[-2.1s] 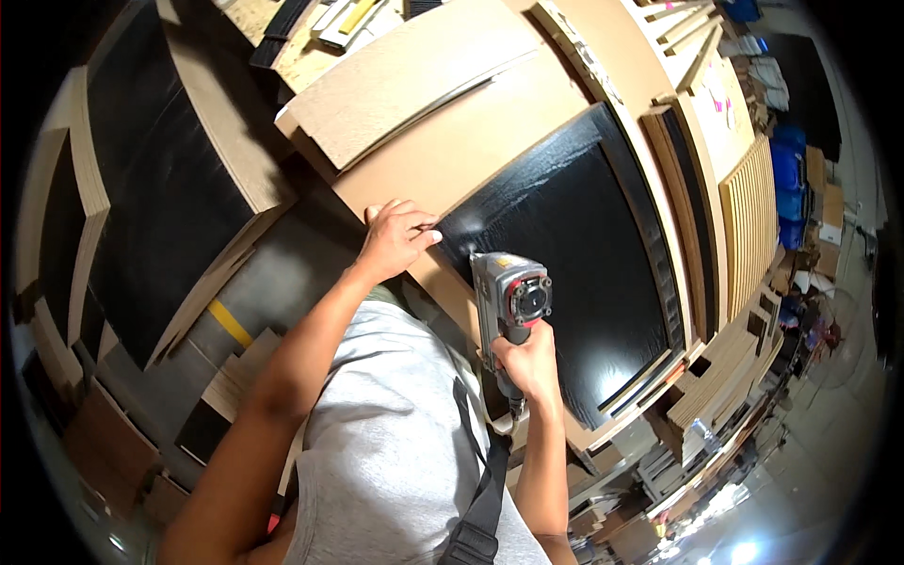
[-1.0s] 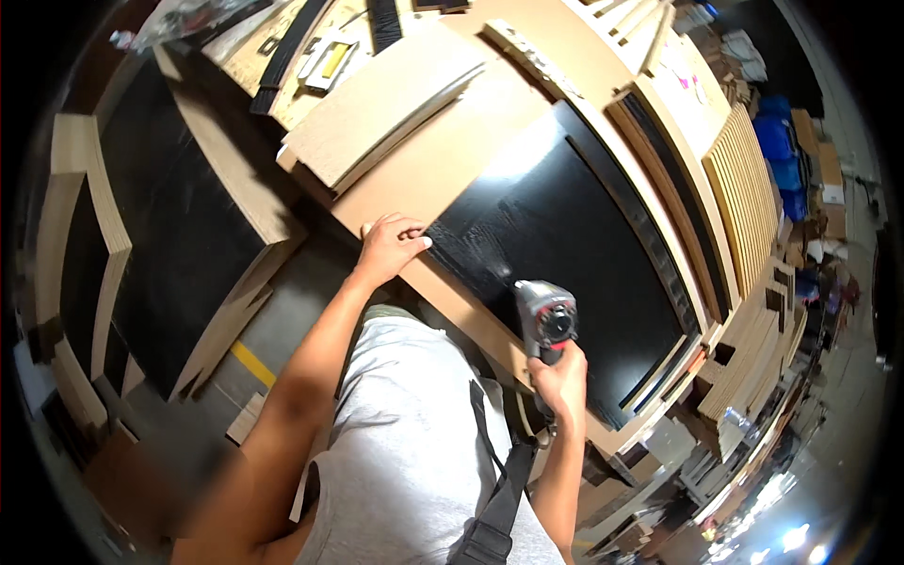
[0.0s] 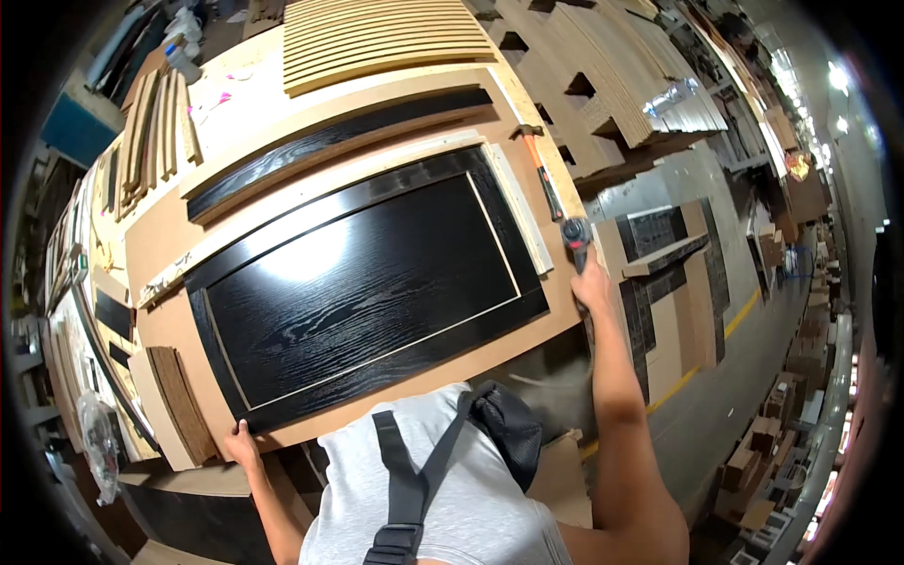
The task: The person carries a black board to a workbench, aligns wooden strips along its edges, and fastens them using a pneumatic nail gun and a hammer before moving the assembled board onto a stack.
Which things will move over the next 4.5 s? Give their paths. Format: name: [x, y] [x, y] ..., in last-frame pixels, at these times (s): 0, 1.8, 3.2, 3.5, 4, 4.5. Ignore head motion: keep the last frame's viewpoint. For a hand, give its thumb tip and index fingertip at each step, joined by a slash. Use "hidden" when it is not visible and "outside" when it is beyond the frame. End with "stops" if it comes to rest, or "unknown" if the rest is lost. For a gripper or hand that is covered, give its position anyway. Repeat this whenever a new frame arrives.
black framed wood-grain board: [364, 282] [362, 307] [401, 395] [422, 458] [455, 519] [449, 465]
left hand: [241, 420]/[240, 425] [204, 358]/[186, 353] [315, 436]/[325, 422] [311, 487]/[325, 464] [273, 477]/[303, 452] [254, 391]/[238, 380]
right hand: [578, 276]/[592, 245] [509, 331]/[526, 334] [486, 445]/[486, 438] [505, 493]/[516, 478] [534, 554]/[555, 536] [584, 511]/[599, 495]

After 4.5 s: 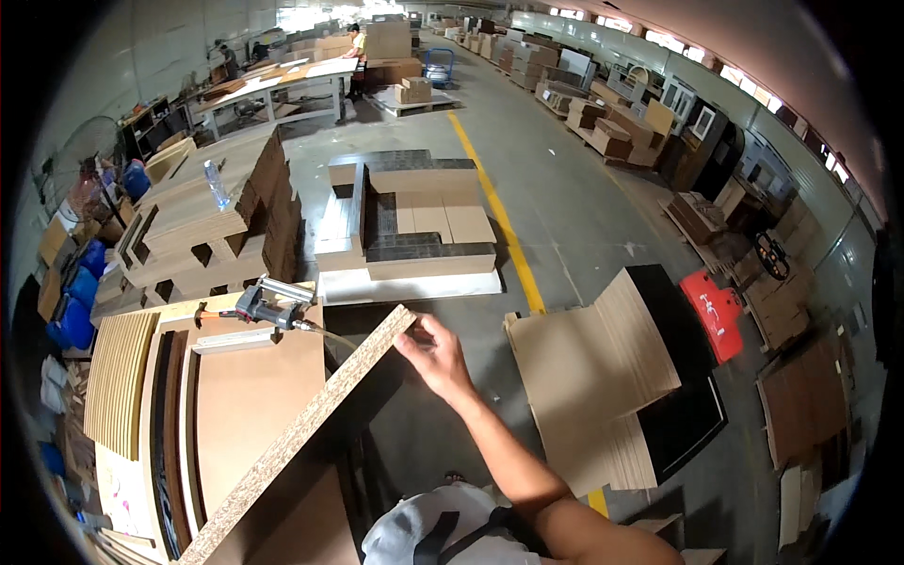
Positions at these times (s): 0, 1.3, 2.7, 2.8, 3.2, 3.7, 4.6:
black framed wood-grain board: [304, 445] [397, 434] [697, 484] [711, 469] [707, 436] [672, 445] [672, 432]
left hand: [261, 563]/[223, 552] [400, 536]/[398, 514] [577, 361]/[569, 357] [598, 361]/[586, 358] [610, 368]/[597, 380] [589, 402]/[585, 418] [600, 418]/[586, 437]
right hand: [395, 337]/[401, 320] [495, 422]/[458, 422] [727, 559]/[714, 558] [745, 545]/[729, 545] [751, 490]/[737, 489] [717, 479]/[708, 481] [719, 439]/[714, 443]

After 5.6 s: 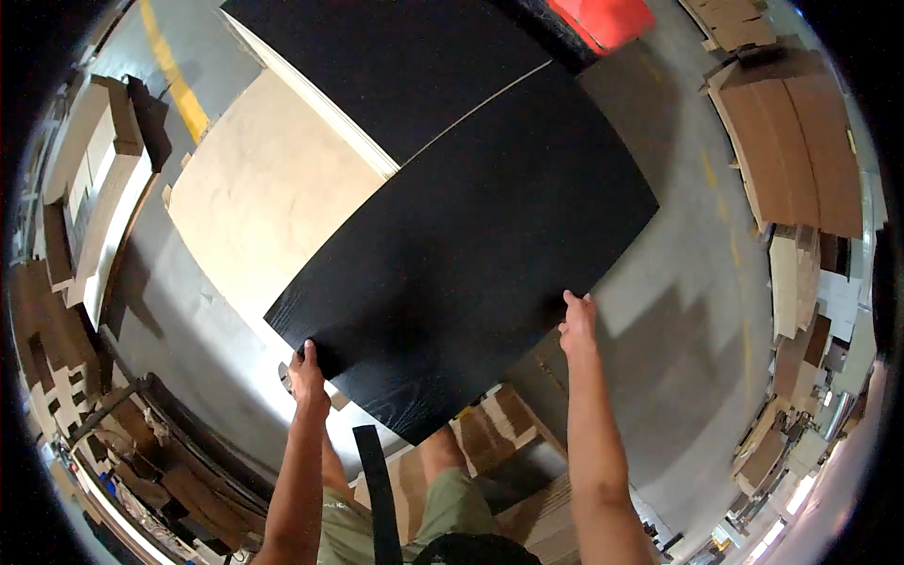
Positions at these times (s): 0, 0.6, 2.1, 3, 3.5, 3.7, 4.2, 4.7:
black framed wood-grain board: [466, 254] [465, 267] [414, 302] [425, 307] stops
left hand: [305, 341]/[309, 347] [304, 314]/[287, 289] [291, 322]/[294, 297] [276, 371]/[247, 336] [246, 521]/[243, 517] [268, 526]/[270, 519] [289, 542]/[299, 536] [278, 562]/[286, 556]
right hand: [565, 290]/[581, 293] [480, 378]/[493, 371] [415, 422]/[447, 420] [413, 447]/[415, 449] [362, 473]/[364, 458] [359, 458]/[354, 434] [261, 538]/[258, 522] [202, 551]/[205, 542]

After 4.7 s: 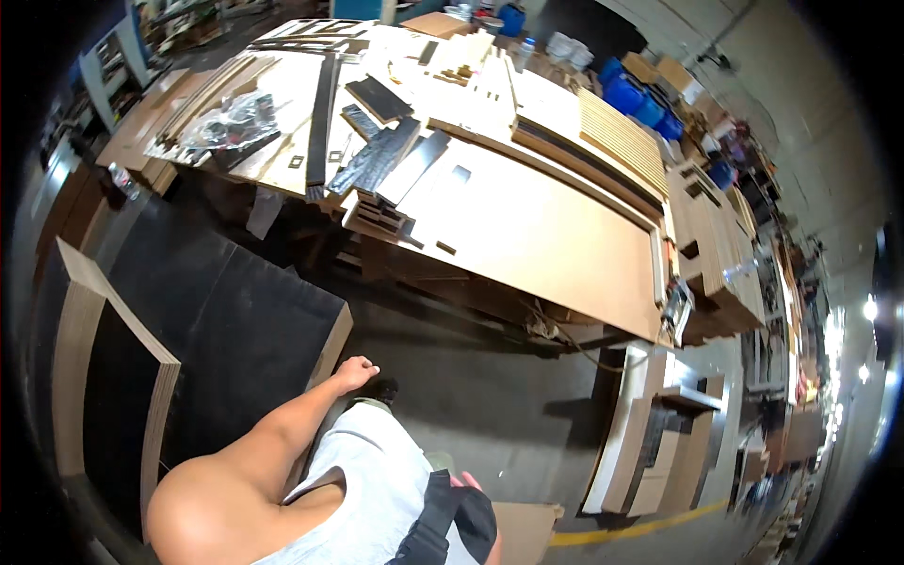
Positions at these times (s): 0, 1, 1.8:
short tan wooden strip: [466, 215] [462, 212] [426, 197]
left hand: [377, 370]/[369, 368] [368, 350]/[367, 352] [384, 409]/[381, 409]
right hand: [460, 502]/[458, 493] [462, 215]/[466, 221] [432, 199]/[436, 206]

